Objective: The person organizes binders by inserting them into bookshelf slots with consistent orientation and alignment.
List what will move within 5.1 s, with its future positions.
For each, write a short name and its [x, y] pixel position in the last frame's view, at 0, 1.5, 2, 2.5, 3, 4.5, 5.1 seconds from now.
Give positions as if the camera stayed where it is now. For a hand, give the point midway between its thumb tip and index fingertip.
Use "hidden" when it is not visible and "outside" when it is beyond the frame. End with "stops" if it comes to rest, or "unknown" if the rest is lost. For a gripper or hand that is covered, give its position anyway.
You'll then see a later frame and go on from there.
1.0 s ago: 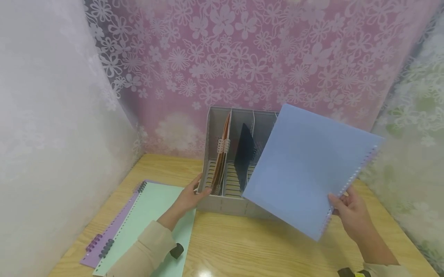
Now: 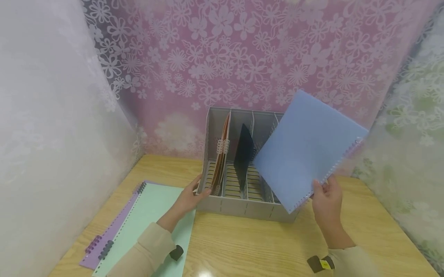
blue binder notebook: [307, 150] [277, 151] [275, 150] [272, 154] stops
right hand: [319, 173] [281, 171] [277, 171] [277, 170] [279, 166] [234, 201] [216, 210]

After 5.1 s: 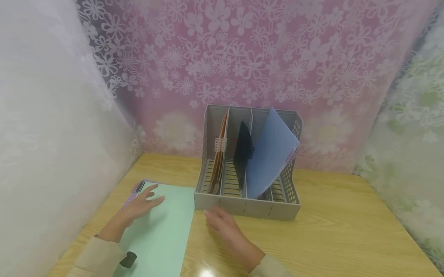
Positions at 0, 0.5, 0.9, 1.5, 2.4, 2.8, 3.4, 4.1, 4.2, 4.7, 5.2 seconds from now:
mint green binder notebook: [157, 232] [157, 232] [157, 232] [153, 229] [151, 227] [151, 221] [153, 215] [160, 205] [161, 205] [167, 200] [183, 192]
left hand: [166, 191] [156, 194] [145, 196] [143, 197] [137, 201] [135, 196] [135, 193] [139, 187] [140, 185] [147, 186] [164, 180]
right hand: [214, 209] [209, 212] [208, 214] [205, 214] [205, 211] [202, 207] [203, 203] [214, 196] [216, 196] [232, 199] [254, 195]

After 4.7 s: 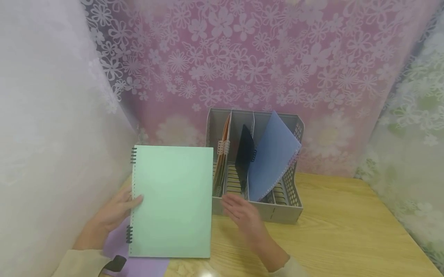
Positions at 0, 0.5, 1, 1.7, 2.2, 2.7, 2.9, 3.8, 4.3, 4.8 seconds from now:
mint green binder notebook: [172, 201] [189, 192] [207, 192] [222, 184] [226, 174] [228, 158] [227, 151] [247, 143] [254, 136] [263, 130]
left hand: [151, 187] [168, 182] [185, 180] [202, 176] [207, 169] [210, 162] [214, 159] [236, 149] [248, 145] [260, 143]
right hand: [235, 201] [257, 197] [276, 194] [290, 189] [285, 190] stops

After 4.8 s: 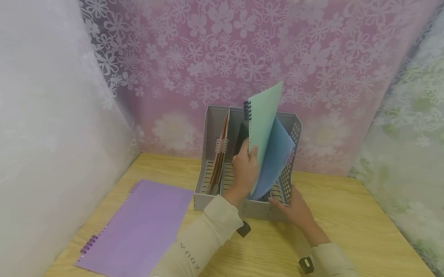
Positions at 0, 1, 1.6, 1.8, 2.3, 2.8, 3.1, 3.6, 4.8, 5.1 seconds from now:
mint green binder notebook: [263, 129] [267, 139] [271, 147] [269, 148] [271, 149] [271, 149] [271, 153] stops
left hand: [260, 141] [269, 158] [273, 164] [272, 164] [272, 166] [274, 169] [274, 170] [273, 173] [213, 182] [191, 180]
right hand: [281, 188] [281, 187] [281, 187] [282, 186] [281, 187] [282, 187] [282, 187] [298, 188] [260, 204] [248, 206]

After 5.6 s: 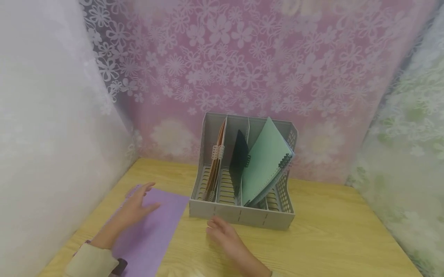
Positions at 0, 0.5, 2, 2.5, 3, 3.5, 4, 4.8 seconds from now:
purple binder notebook: [144, 235] [144, 235] [137, 232] [134, 233] [136, 231] [135, 227] [137, 224] [148, 209]
left hand: [163, 193] [147, 198] [130, 204] [126, 209] [126, 202] [123, 196] [123, 197] [137, 181]
right hand: [215, 222] [201, 229] [186, 224] [186, 224] [185, 220] [188, 217] [192, 213] [204, 204]

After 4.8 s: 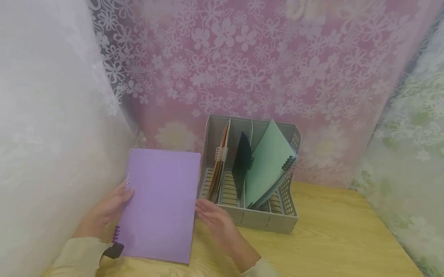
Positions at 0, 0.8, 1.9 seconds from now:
purple binder notebook: [160, 205] [183, 195] [217, 198]
left hand: [141, 181] [161, 177] [192, 181]
right hand: [208, 206] [229, 200] [264, 203]

